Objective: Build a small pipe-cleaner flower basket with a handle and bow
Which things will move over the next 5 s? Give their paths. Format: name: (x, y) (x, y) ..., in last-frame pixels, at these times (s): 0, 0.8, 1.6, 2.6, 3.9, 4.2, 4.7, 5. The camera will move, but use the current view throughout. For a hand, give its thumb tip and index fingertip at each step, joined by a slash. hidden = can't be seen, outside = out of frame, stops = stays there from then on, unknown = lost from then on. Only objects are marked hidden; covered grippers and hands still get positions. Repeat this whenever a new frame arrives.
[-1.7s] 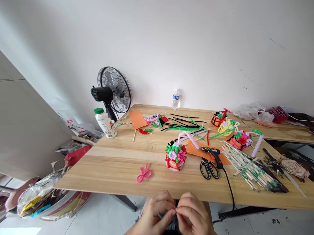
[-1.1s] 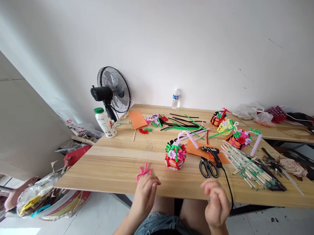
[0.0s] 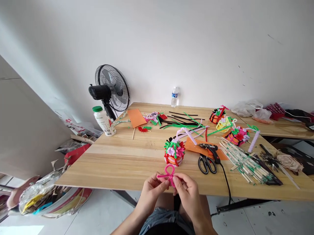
pink pipe-cleaner bow: (169, 176) (155, 180) (147, 142) (208, 169) (160, 157) (162, 177) (142, 146) (152, 126)
red pipe-cleaner flower basket with lilac handle: (174, 151) (174, 151) (174, 151) (174, 151) (173, 151) (170, 154) (167, 154) (167, 154)
black hot glue gun: (211, 149) (211, 149) (218, 145) (228, 148) (205, 155) (198, 143) (202, 142) (190, 145)
orange sheet with glue spots: (196, 146) (196, 146) (196, 146) (206, 150) (201, 147) stops
left hand: (168, 180)/(166, 183) (156, 179)/(154, 180) (148, 140)/(154, 144) (207, 176)/(206, 168) (158, 157)/(166, 149) (162, 173)/(166, 169) (142, 144)/(149, 137) (152, 126)/(159, 125)
right hand: (173, 177)/(170, 178) (214, 158)/(215, 156) (219, 155)/(221, 154) (227, 152)/(230, 155) (196, 160)/(189, 155) (190, 148)/(185, 148) (194, 149)/(192, 146) (189, 155)/(183, 154)

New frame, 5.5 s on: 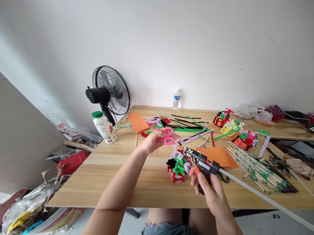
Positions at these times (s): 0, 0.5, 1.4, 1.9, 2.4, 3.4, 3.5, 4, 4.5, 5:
pink pipe-cleaner bow: (168, 136) (167, 137) (167, 137) (167, 137) (167, 137) (166, 137) (166, 137) (172, 137) (177, 135) (176, 148)
black hot glue gun: (201, 163) (199, 163) (198, 163) (198, 162) (212, 161) (229, 159) (224, 160) stops
left hand: (167, 136)/(176, 136) (167, 136)/(176, 136) (167, 137)/(176, 137) (167, 137)/(176, 137) (167, 137)/(175, 137) (167, 136)/(174, 136) (168, 136)/(173, 135) (173, 135)/(176, 135) (169, 130)/(174, 136) (174, 138)/(171, 141)
right hand: (198, 173)/(193, 173) (195, 173)/(192, 174) (195, 174)/(191, 170) (194, 171)/(191, 166) unknown

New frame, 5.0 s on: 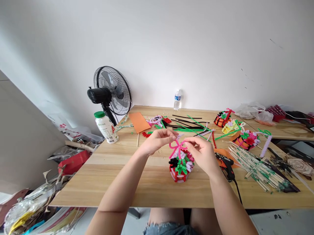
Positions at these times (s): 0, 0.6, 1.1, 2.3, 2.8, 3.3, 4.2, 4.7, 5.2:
left hand: (177, 138)/(173, 140) (179, 141)/(175, 138) (179, 142)/(176, 137) stops
right hand: (186, 142)/(183, 141) (187, 140)/(183, 141) (186, 140)/(182, 143) (186, 140)/(183, 143) (186, 140)/(182, 142) (186, 141)/(181, 138) (186, 141)/(183, 138) (186, 142)/(182, 135) (184, 140)/(180, 136)

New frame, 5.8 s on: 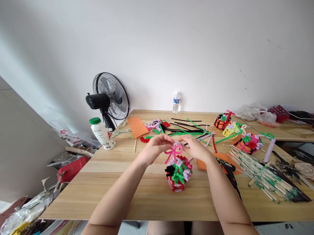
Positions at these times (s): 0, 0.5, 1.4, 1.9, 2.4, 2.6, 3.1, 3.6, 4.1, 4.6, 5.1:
left hand: (174, 147)/(172, 142) (174, 146)/(172, 142) (178, 145)/(173, 149) (178, 147)/(174, 150) (176, 147)/(173, 149) (177, 146)/(173, 148) (177, 146)/(172, 149) (173, 152)/(173, 146) (177, 153)/(174, 148) stops
right hand: (180, 145)/(176, 143) (184, 142)/(181, 143) (187, 139)/(184, 140) (187, 138)/(183, 140) (187, 138)/(184, 140) (188, 138)/(186, 140) stops

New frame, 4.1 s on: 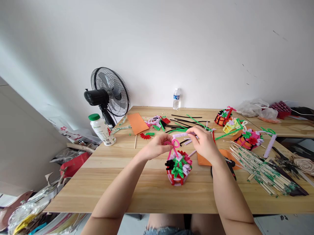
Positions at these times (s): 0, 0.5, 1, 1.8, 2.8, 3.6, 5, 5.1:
pink pipe-cleaner bow: (174, 145) (174, 145) (173, 145) (174, 145) (173, 147) (178, 147) (180, 154) (179, 150)
left hand: (177, 149)/(174, 144) (177, 149)/(172, 144) (177, 149)/(173, 144) (178, 149)/(173, 144) (172, 144)/(172, 136) (159, 139)/(158, 142) (178, 173)/(177, 165) (179, 173)/(179, 162)
right hand: (190, 133)/(187, 135) (190, 133)/(187, 135) (190, 133)/(186, 135) (190, 133)/(187, 136) (191, 134)/(187, 135) (201, 142)/(196, 143) (207, 149)/(202, 151) (206, 146)/(200, 146)

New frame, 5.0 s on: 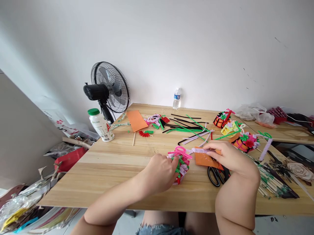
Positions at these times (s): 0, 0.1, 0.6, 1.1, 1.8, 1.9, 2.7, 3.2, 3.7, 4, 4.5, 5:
pink pipe-cleaner bow: (180, 153) (179, 149) (180, 148) (184, 139) (177, 134) (173, 133) (173, 133) (173, 133) (173, 133) (174, 134) (174, 132) (177, 135)
red pipe-cleaner flower basket with lilac handle: (181, 168) (181, 168) (178, 168) (181, 157) (175, 153) (172, 154) (172, 154) (172, 154) (172, 154) (172, 155) (175, 154) (176, 154)
left hand: (176, 171)/(176, 164) (177, 171)/(177, 161) (169, 170)/(170, 164) (160, 160)/(158, 156) (157, 154)/(155, 151) (158, 153)/(155, 151) (156, 152)/(153, 151) (155, 149)/(154, 147) (158, 161)/(161, 143) (165, 164)/(170, 151) (167, 160)/(169, 156) (167, 160)/(169, 159)
right hand: (206, 150)/(201, 151) (205, 147)/(199, 146) (203, 138)/(197, 139) (205, 132)/(201, 131) (196, 129)/(193, 127) (194, 129)/(190, 128) (189, 133)/(186, 128) (195, 129)/(192, 126) (180, 165)/(185, 151) (175, 162)/(180, 145) (187, 158)/(186, 156) (178, 160)/(178, 165)

